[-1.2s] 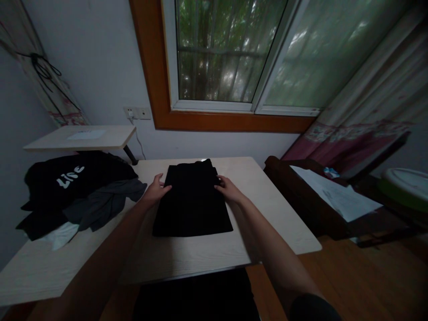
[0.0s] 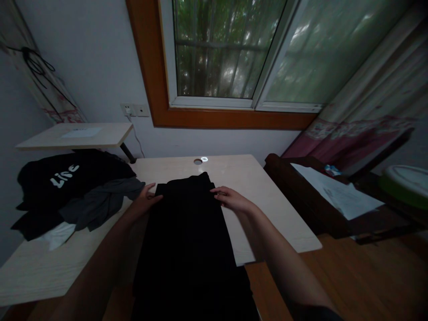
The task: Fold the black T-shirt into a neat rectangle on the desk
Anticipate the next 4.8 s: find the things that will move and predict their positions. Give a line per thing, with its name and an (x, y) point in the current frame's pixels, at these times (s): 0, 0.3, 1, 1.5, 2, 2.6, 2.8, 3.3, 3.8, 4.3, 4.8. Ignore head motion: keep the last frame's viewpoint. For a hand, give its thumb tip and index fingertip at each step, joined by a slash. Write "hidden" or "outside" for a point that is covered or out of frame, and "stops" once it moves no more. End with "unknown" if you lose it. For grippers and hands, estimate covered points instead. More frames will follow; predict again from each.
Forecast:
plain black T-shirt: (185, 232) (184, 228) (184, 224) (183, 224) (184, 214) (184, 219) (184, 212) (180, 190) (179, 190) (179, 190) (181, 193)
left hand: (163, 195)/(156, 185) (163, 188)/(158, 177) (163, 184)/(157, 179) (162, 194)/(156, 179) (160, 183)/(157, 171) (165, 206)/(161, 185) (167, 197)/(160, 180) (160, 179)/(153, 169) (153, 212)/(149, 194) (151, 212)/(146, 196) (148, 220)/(149, 203)
right hand: (213, 197)/(210, 193) (215, 187)/(210, 184) (207, 185)/(206, 176) (211, 202)/(207, 193) (213, 184)/(210, 172) (210, 200)/(211, 187) (210, 195)/(210, 183) (207, 178)/(208, 169) (212, 207)/(210, 194) (210, 211)/(209, 195) (214, 219)/(211, 214)

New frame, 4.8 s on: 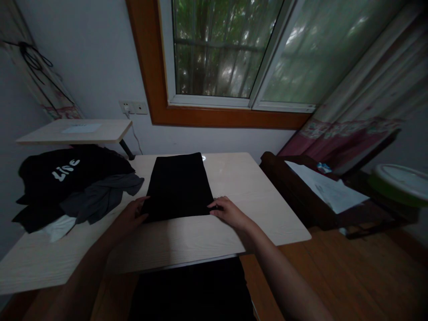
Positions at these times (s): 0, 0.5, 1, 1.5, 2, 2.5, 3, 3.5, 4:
left hand: (147, 213)/(148, 197) (165, 196)/(170, 187) (174, 189)/(173, 179) (154, 192)/(157, 183) (149, 191)/(155, 183) (156, 193)/(160, 187) stops
right hand: (211, 213)/(208, 208) (202, 190)/(197, 183) (189, 190)/(193, 179) (205, 192)/(205, 182) (212, 188)/(209, 183) (211, 190)/(207, 186) stops

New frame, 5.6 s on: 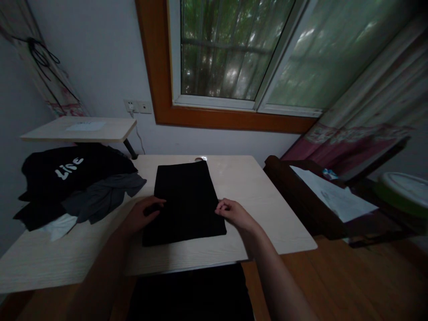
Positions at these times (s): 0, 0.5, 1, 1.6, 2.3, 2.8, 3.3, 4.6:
plain black T-shirt: (185, 202) (185, 205) (184, 204) (185, 204) (185, 171) (184, 188) (190, 204) (189, 202)
left hand: (160, 210)/(165, 201) (158, 196)/(154, 186) (169, 190)/(159, 178) (170, 195)/(161, 179) (162, 165)/(152, 146) (161, 211)/(156, 187) (157, 216)/(160, 197) (166, 189)/(164, 175)
right hand: (216, 211)/(218, 211) (219, 200)/(217, 193) (212, 190)/(215, 181) (210, 194)/(213, 180) (218, 164)/(220, 152) (220, 203)/(217, 187) (217, 201)/(223, 200) (221, 187)/(219, 176)

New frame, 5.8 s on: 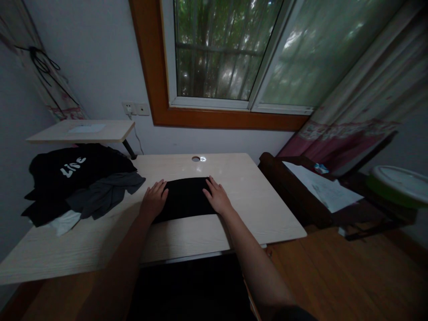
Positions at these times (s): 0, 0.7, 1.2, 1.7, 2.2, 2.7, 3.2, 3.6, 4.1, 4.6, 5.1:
left hand: (166, 191)/(167, 182) (152, 190)/(153, 184) (160, 193)/(157, 184) (156, 193)/(157, 187) (156, 189)/(161, 184) (153, 191)/(158, 185) (158, 189)/(162, 182) (183, 189)/(182, 178) (171, 188)/(169, 179) (149, 193)/(153, 181) (151, 190)/(152, 183)
right hand: (204, 190)/(205, 180) (218, 185)/(215, 182) (215, 186)/(214, 188) (217, 185)/(216, 186) (217, 187)/(211, 180) (213, 186)/(209, 179) (217, 184)/(213, 176) (193, 189)/(190, 180) (201, 188)/(201, 178) (218, 189)/(213, 184) (218, 189)/(213, 186)

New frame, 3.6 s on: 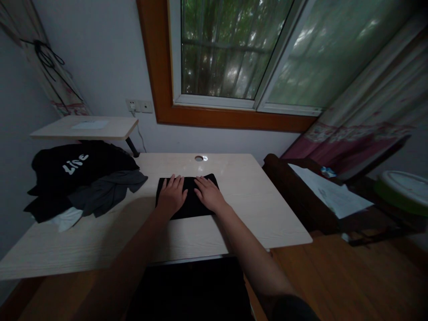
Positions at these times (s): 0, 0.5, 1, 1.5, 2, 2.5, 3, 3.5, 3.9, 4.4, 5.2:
left hand: (186, 190)/(186, 178) (173, 188)/(172, 179) (151, 192)/(155, 180) (154, 189)/(155, 181) (158, 189)/(159, 183) (162, 191)/(160, 183) (161, 193)/(161, 182) (158, 192)/(160, 182) (156, 188)/(158, 183) stops
right hand: (196, 190)/(193, 180) (204, 189)/(204, 178) (222, 190)/(217, 184) (222, 191)/(216, 187) (221, 190)/(216, 189) (221, 187)/(217, 189) (218, 192)/(218, 195) (219, 191)/(219, 195) (220, 190)/(219, 187) (214, 186)/(215, 177) (210, 182)/(214, 171)

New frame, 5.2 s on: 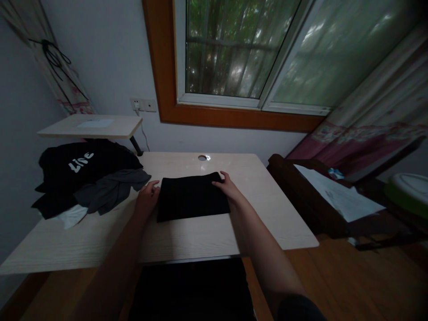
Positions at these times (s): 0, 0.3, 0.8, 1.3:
plain black T-shirt: (193, 197) (193, 196) (219, 186) (246, 186)
right hand: (213, 182)/(217, 171) (213, 181)/(217, 172) (244, 178)/(249, 175) (265, 199)/(281, 194)

